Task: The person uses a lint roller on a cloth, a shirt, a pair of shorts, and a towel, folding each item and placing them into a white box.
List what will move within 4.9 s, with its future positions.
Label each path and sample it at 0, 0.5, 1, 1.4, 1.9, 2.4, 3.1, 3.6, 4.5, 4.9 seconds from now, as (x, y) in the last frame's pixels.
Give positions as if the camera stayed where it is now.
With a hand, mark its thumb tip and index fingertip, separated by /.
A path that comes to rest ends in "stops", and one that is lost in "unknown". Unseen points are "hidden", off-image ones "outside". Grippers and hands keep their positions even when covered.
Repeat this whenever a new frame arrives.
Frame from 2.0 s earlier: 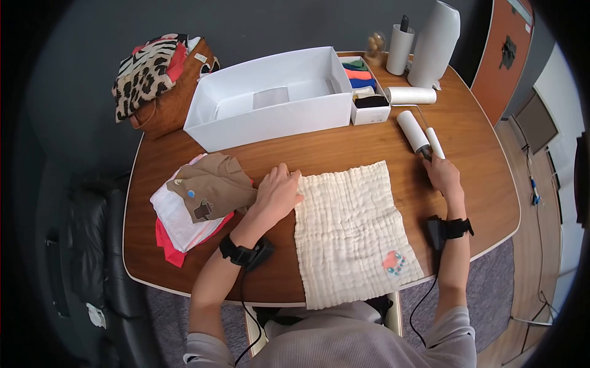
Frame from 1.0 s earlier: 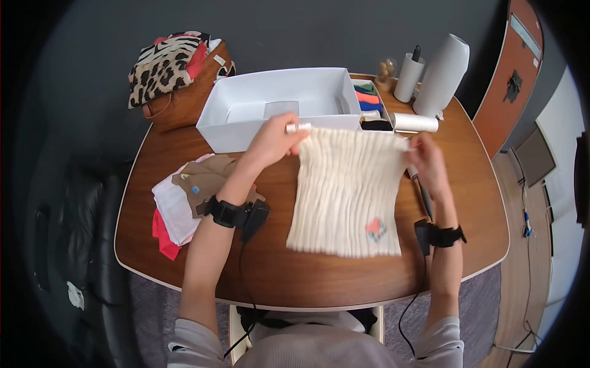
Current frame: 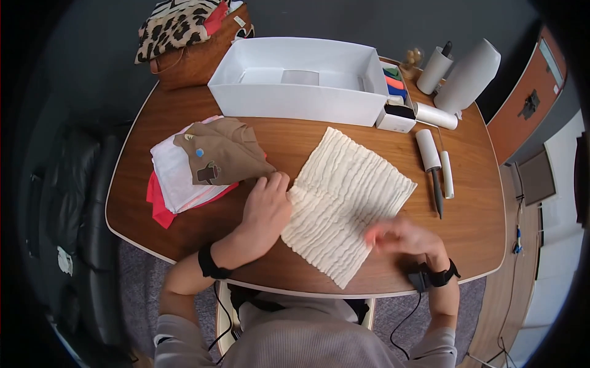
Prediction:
cream muslin cloth: (346, 204) (352, 210) (351, 194) (339, 185) stops
lint roller with dark gray handle: (432, 165) (432, 165) (431, 165) (446, 155) (374, 183) (425, 175) (393, 194) (434, 184) (430, 169) (361, 177)
left hand: (283, 201)/(281, 198) (314, 245)/(325, 196) (308, 230)/(318, 177) (316, 227)/(323, 169) (309, 233)/(311, 172) (309, 235)/(310, 173) (316, 226)/(309, 161) (314, 226)/(300, 161) unknown
right hand: (378, 255)/(369, 242) (384, 222)/(396, 198) (426, 189)/(442, 180) (444, 175)/(448, 178) (379, 202)/(390, 193) (424, 188)/(431, 188) (393, 210)/(403, 212) (428, 196)/(437, 198) (427, 181)/(435, 184) (364, 192)/(375, 191)

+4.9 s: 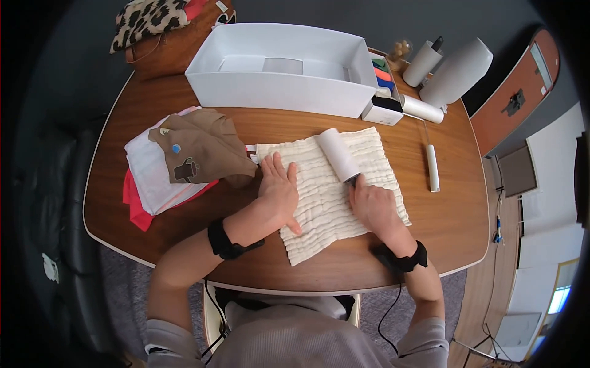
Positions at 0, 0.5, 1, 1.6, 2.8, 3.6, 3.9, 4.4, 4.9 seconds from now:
cream muslin cloth: (332, 190) (332, 190) (332, 190) (332, 190) (332, 190) (332, 190) (332, 190) (319, 200) (313, 198)
lint roller with dark gray handle: (348, 173) (408, 162) (381, 188) (372, 206) (390, 206) (379, 229) (424, 211) (416, 198) (383, 214)
right hand: (351, 188)/(362, 187) (404, 176)/(415, 174) (381, 204)/(393, 198) (373, 226)/(385, 221) (388, 222)/(399, 220) (384, 249)/(388, 246) (424, 230)/(424, 229) (419, 210)/(418, 208) (390, 229)/(388, 221)

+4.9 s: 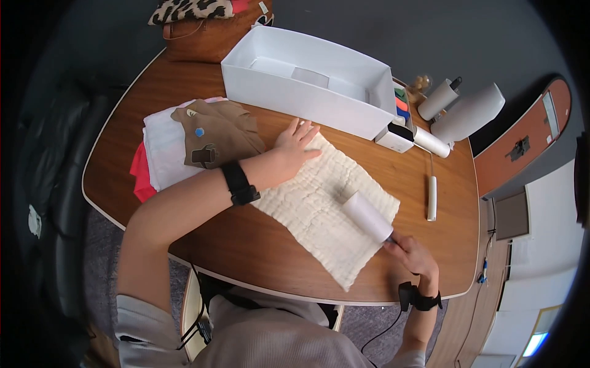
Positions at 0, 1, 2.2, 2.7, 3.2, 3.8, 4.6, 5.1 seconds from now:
lint roller with dark gray handle: (382, 232) (375, 210) (362, 231) (411, 209) (352, 222) (412, 200) (388, 196) (355, 197)
left hand: (276, 179)/(319, 151) (296, 204)/(322, 162) (309, 235)/(301, 168) (308, 236)/(301, 168) (308, 238)/(303, 171) (300, 250)/(303, 184) unknown
right hand: (387, 246)/(385, 239) (379, 224)/(381, 223) (363, 242)/(371, 237) (410, 218)/(416, 219) (356, 232)/(366, 234) (409, 207)/(416, 212) (389, 205)/(396, 210) (359, 209)/(369, 212)

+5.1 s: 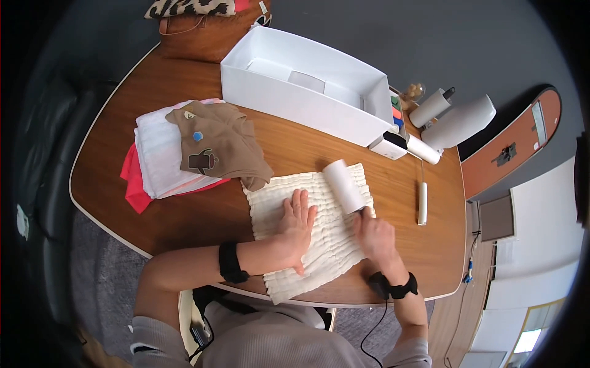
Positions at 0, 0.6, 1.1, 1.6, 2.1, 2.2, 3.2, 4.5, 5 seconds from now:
cream muslin cloth: (315, 225) (315, 225) (315, 225) (315, 225) (315, 225) (315, 225) (354, 234) (338, 219) (340, 224)
lint roller with dark gray handle: (353, 204) (391, 190) (358, 217) (411, 196) (420, 179) stops
right hand: (356, 215)/(366, 218) (391, 199)/(394, 203) (359, 229)/(368, 228) (409, 202)/(411, 209) (418, 186)/(418, 195) (416, 187)/(419, 195) (381, 236)/(384, 231) (350, 254)/(356, 241) (368, 235)/(372, 226)

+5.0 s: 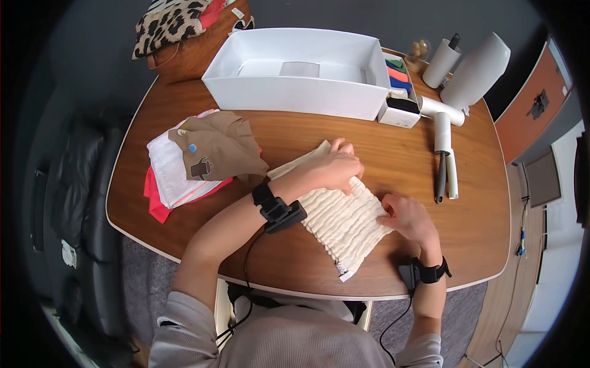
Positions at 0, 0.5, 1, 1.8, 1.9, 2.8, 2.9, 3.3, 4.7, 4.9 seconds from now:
cream muslin cloth: (336, 210) (360, 188) (356, 188) (362, 193) (373, 178) (397, 147) stops
brown sleeveless shirt with patches: (218, 146) (218, 146) (218, 146) (218, 146) (218, 146) (228, 147) (230, 146) (229, 148) (346, 201) (348, 204)
left hand: (349, 195)/(354, 179) (358, 170)/(347, 165) (358, 152)/(369, 158) (344, 168)/(344, 154) (350, 173)/(339, 134) (193, 136)/(167, 121) (194, 139)/(170, 119) (194, 135)/(184, 109) (334, 179)/(357, 157) (340, 186)/(353, 173)
right hand: (382, 218)/(387, 208) (419, 182)/(429, 179) (367, 231)/(375, 216) (390, 180)/(388, 170) (400, 169)/(392, 163) (402, 166)/(410, 148) (387, 178)/(392, 164) (382, 190)/(384, 179) (380, 202)/(377, 191) (381, 209)/(376, 202)

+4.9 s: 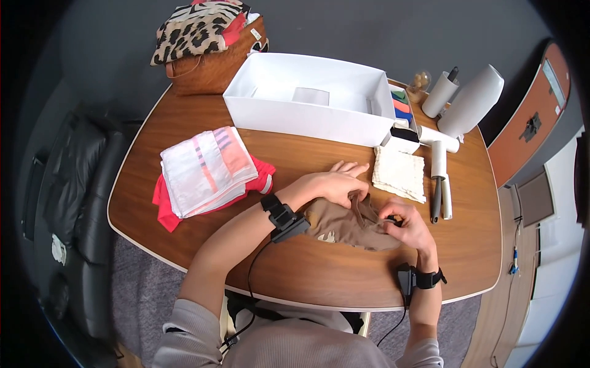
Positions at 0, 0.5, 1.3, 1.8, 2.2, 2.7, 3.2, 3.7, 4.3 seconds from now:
brown sleeveless shirt with patches: (352, 223) (354, 195) (370, 223) (326, 237) (334, 237) (344, 236) (329, 237) stops
left hand: (347, 206)/(359, 195) (339, 157)/(326, 147) (290, 240)/(282, 228) (236, 230)/(230, 224) (289, 237)/(310, 202) (295, 257)/(314, 206) (303, 252)/(314, 203) (280, 176)/(280, 162) (261, 177)/(248, 163)
right hand: (385, 226)/(381, 219) (391, 224)/(393, 211) (418, 112)/(418, 106) (384, 216)/(387, 199) (408, 228)/(412, 217) (423, 202)/(431, 198) (415, 180)/(427, 178) (412, 181)/(413, 176) (418, 164)/(418, 149)

